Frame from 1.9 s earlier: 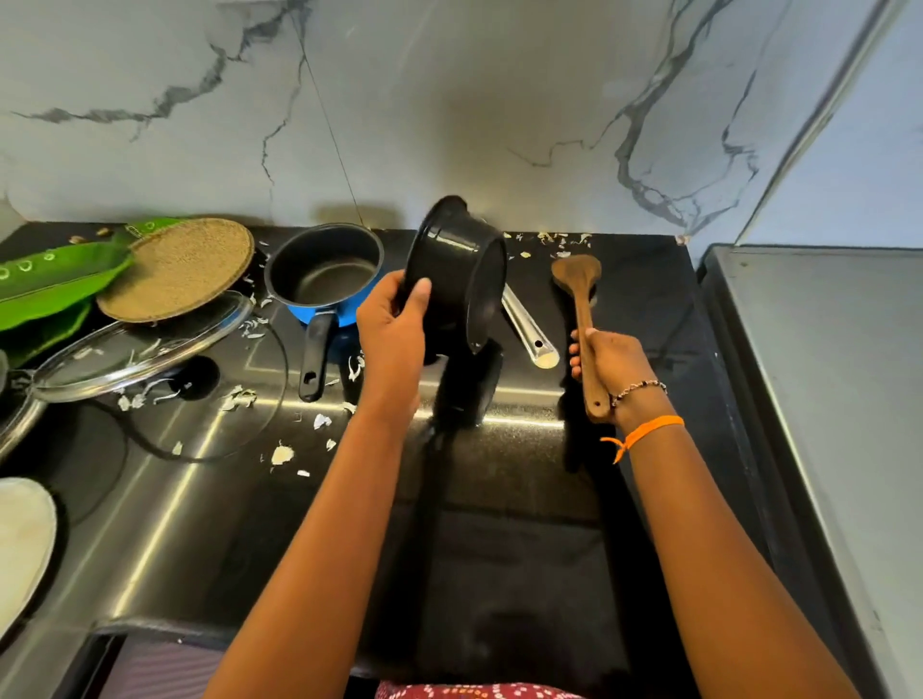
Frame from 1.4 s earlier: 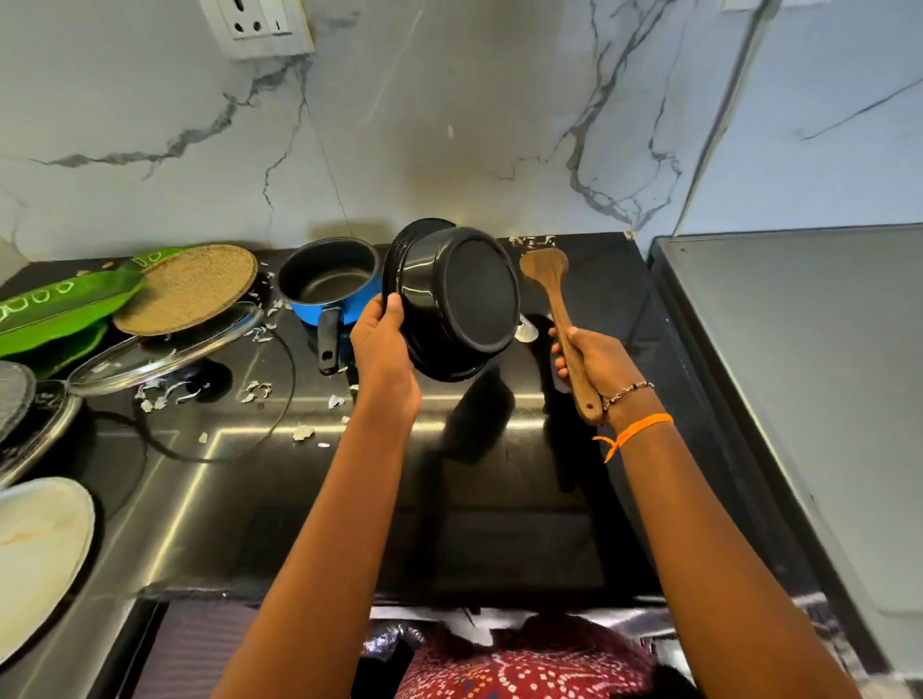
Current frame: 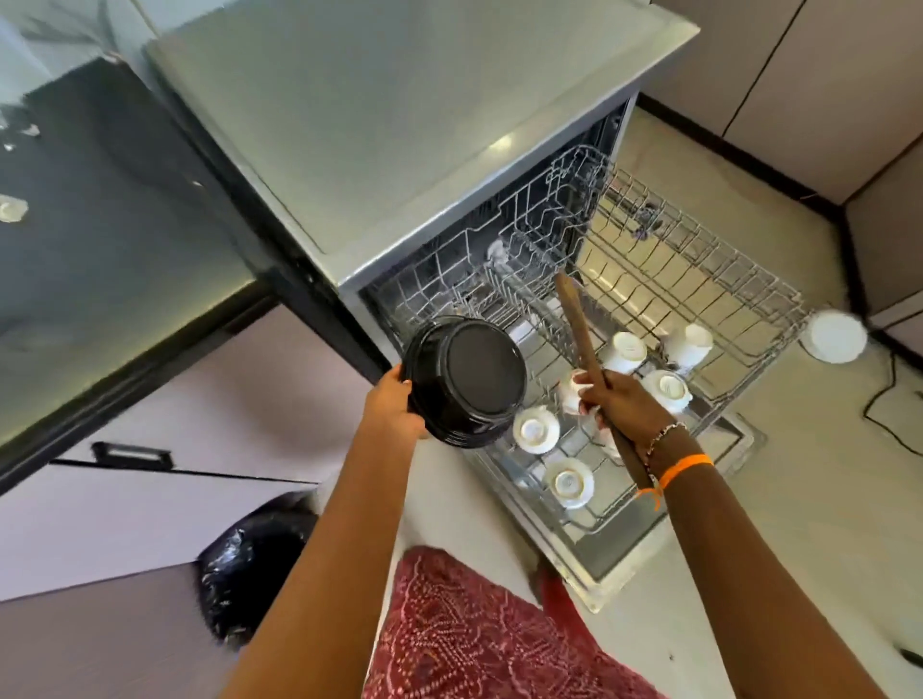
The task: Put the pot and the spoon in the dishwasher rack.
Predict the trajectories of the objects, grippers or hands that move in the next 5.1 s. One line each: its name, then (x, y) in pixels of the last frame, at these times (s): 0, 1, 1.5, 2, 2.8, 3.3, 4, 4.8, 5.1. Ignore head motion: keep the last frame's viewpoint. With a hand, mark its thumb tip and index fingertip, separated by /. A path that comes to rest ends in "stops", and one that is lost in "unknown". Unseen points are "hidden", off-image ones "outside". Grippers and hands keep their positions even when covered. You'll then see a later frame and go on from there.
black pot: (464, 380) (472, 314) (470, 321) (470, 312) (466, 307) (457, 319) stops
wooden spoon: (594, 372) (586, 334) (566, 299) (574, 259) (580, 272) stops
left hand: (418, 379)/(438, 362) (472, 339)/(458, 334) (487, 342)/(450, 345) (511, 322)/(489, 299) (478, 327)/(464, 299) (222, 381)/(227, 360) outside outside outside
right hand: (582, 392)/(571, 383) (581, 350)/(568, 341) (557, 314)/(562, 303) (587, 278)/(583, 264) (507, 311)/(484, 307) (280, 340)/(264, 355) outside outside outside

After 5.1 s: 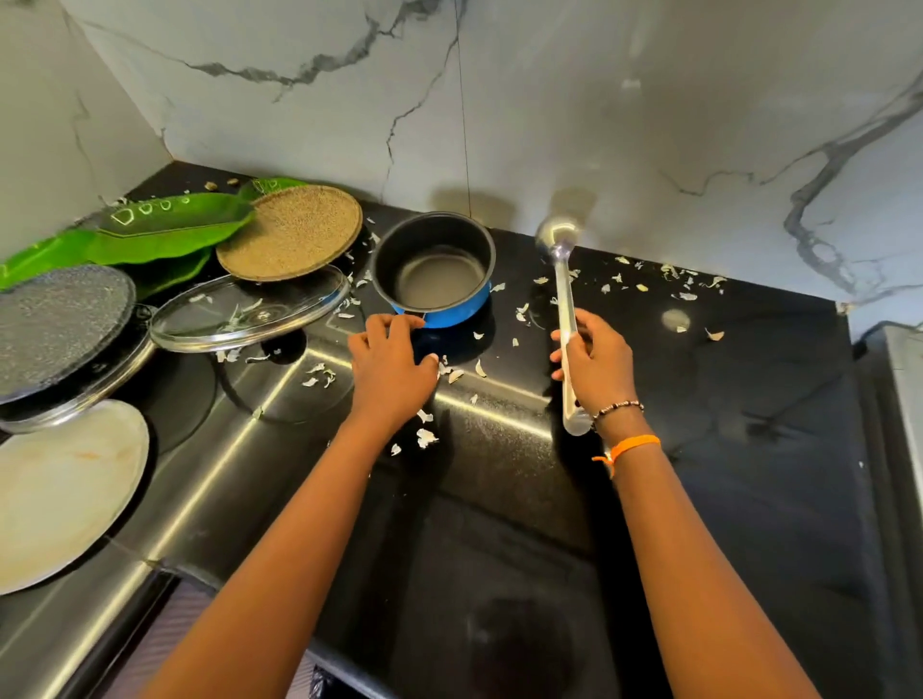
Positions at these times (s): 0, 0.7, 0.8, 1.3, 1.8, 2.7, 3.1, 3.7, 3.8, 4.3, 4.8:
blue saucepan: (434, 270) (440, 256) (443, 232) (500, 416) outside hidden outside outside outside outside outside
steel ladle: (565, 314) (578, 332) (588, 333) (649, 609) outside hidden outside outside outside outside outside
left hand: (431, 351)/(417, 316) (412, 357)/(396, 358) (411, 349)/(396, 350) (392, 611)/(394, 616) outside unknown
right hand: (575, 336)/(566, 309) (585, 351)/(571, 326) (598, 356)/(584, 325) (648, 662)/(636, 595) outside unknown

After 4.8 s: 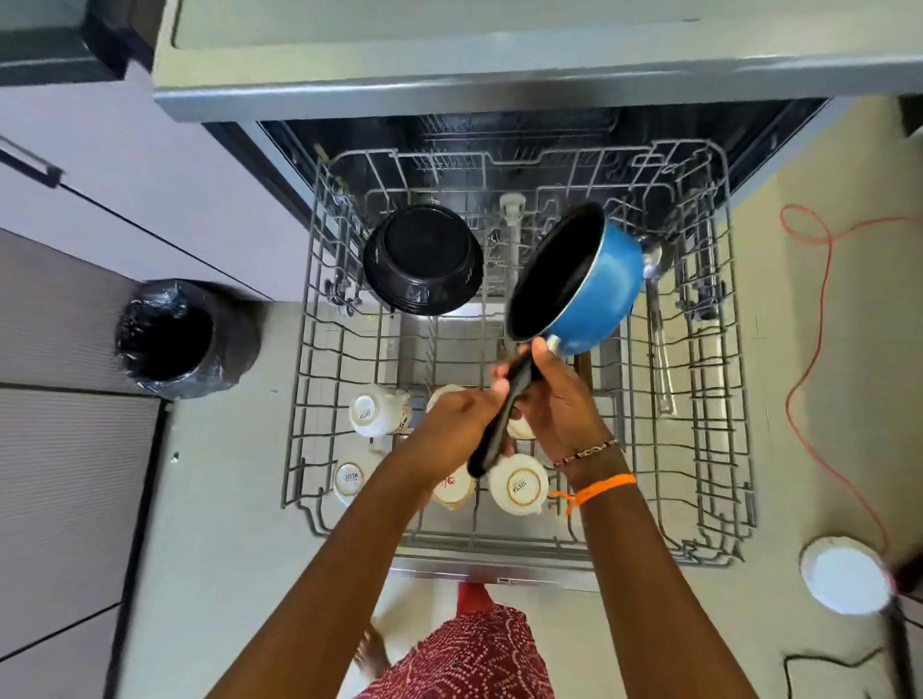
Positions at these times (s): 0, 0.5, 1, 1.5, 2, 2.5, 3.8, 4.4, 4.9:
blue saucepan: (575, 281) (540, 225) (528, 224) stops
upper dishwasher rack: (519, 353) (519, 353) (519, 353) (519, 353) (519, 353) (519, 353) (510, 326) (516, 285) (523, 223)
left hand: (502, 374)/(519, 419) (421, 340)/(436, 335) (432, 341)/(448, 340) (447, 349)/(461, 353) (356, 364)/(371, 352) (278, 533)/(291, 530) (318, 443)/(312, 412) (326, 384)/(319, 351) (354, 395)/(322, 337)
right hand: (529, 341)/(519, 355) (530, 274)/(558, 277) (514, 287)/(540, 282) (534, 309)/(531, 304) (415, 362)/(405, 364) (377, 565)/(366, 542) (386, 499)/(377, 500) (391, 444)/(388, 435) (416, 363)/(403, 349)

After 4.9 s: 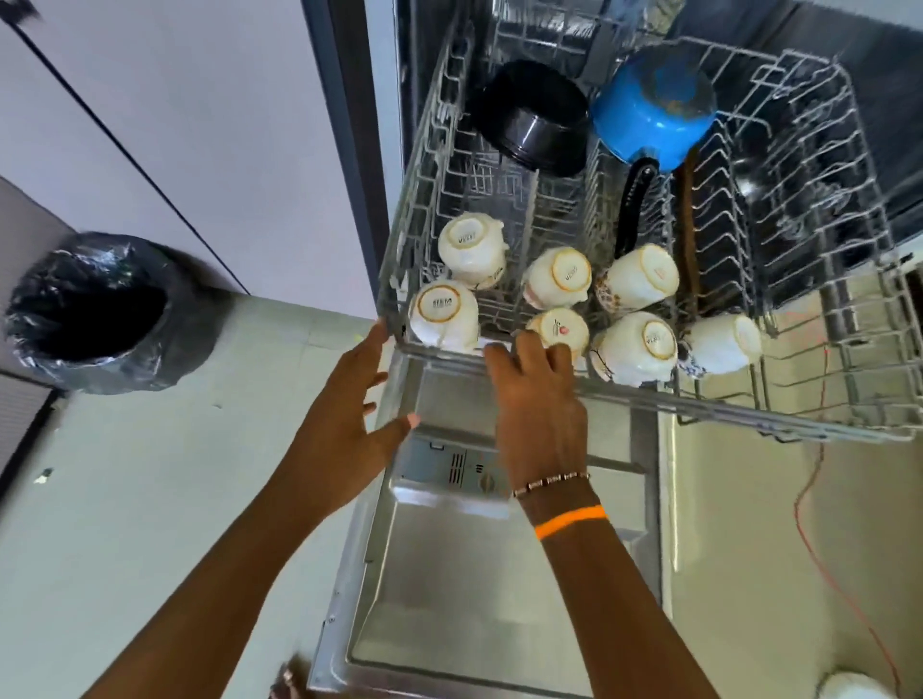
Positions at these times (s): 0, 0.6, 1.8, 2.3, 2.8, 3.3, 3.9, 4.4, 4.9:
upper dishwasher rack: (649, 238) (640, 140) (648, 130) (631, 127) (635, 135) (605, 193) stops
lower dishwasher rack: hidden (554, 268) (554, 268) (554, 268) (554, 268) (552, 286) (555, 330) (543, 428) (533, 464)
left hand: (423, 411)/(393, 315) (454, 260)/(425, 198) (479, 281)/(454, 231) (524, 244)/(503, 176) (508, 256)/(484, 202) (459, 330)/(454, 310) (479, 413)/(477, 389) (426, 571)/(438, 529) (394, 614)/(402, 581)
right hand: (522, 379)/(498, 357) (545, 183)/(512, 160) (587, 188)/(578, 172) (590, 181)/(571, 159) (596, 216)/(573, 166) (540, 321)/(537, 283) (527, 406)/(522, 405) (509, 571)/(497, 570) (497, 618)/(504, 610)

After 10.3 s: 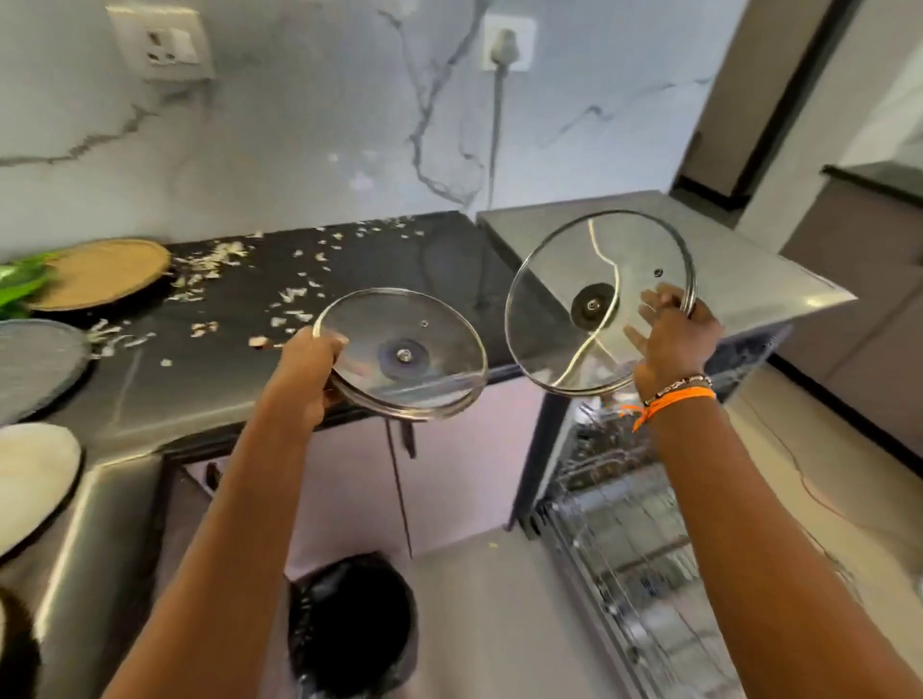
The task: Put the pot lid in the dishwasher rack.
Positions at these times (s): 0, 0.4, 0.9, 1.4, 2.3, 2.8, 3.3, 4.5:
larger glass pot lid: (598, 303) (762, 441) (779, 521) (753, 567) (740, 592) (728, 587) (724, 591) (669, 597)
smaller glass pot lid: (402, 353) (592, 457) (658, 486) (673, 563) (677, 627) (684, 632) (681, 633) (658, 639)
left hand: (343, 346)/(352, 339) (552, 436)/(559, 433) (630, 480)/(633, 464) (658, 570)/(643, 551) (668, 649)/(655, 631) (673, 656)/(664, 635) (671, 655)/(661, 635) (657, 670)/(638, 648)
right hand: (662, 312)/(655, 290) (829, 447)/(831, 435) (810, 500)/(803, 508) (771, 561)/(760, 545) (776, 617)/(752, 567) (757, 614)/(739, 565) (759, 621)/(738, 574) (710, 650)/(685, 590)

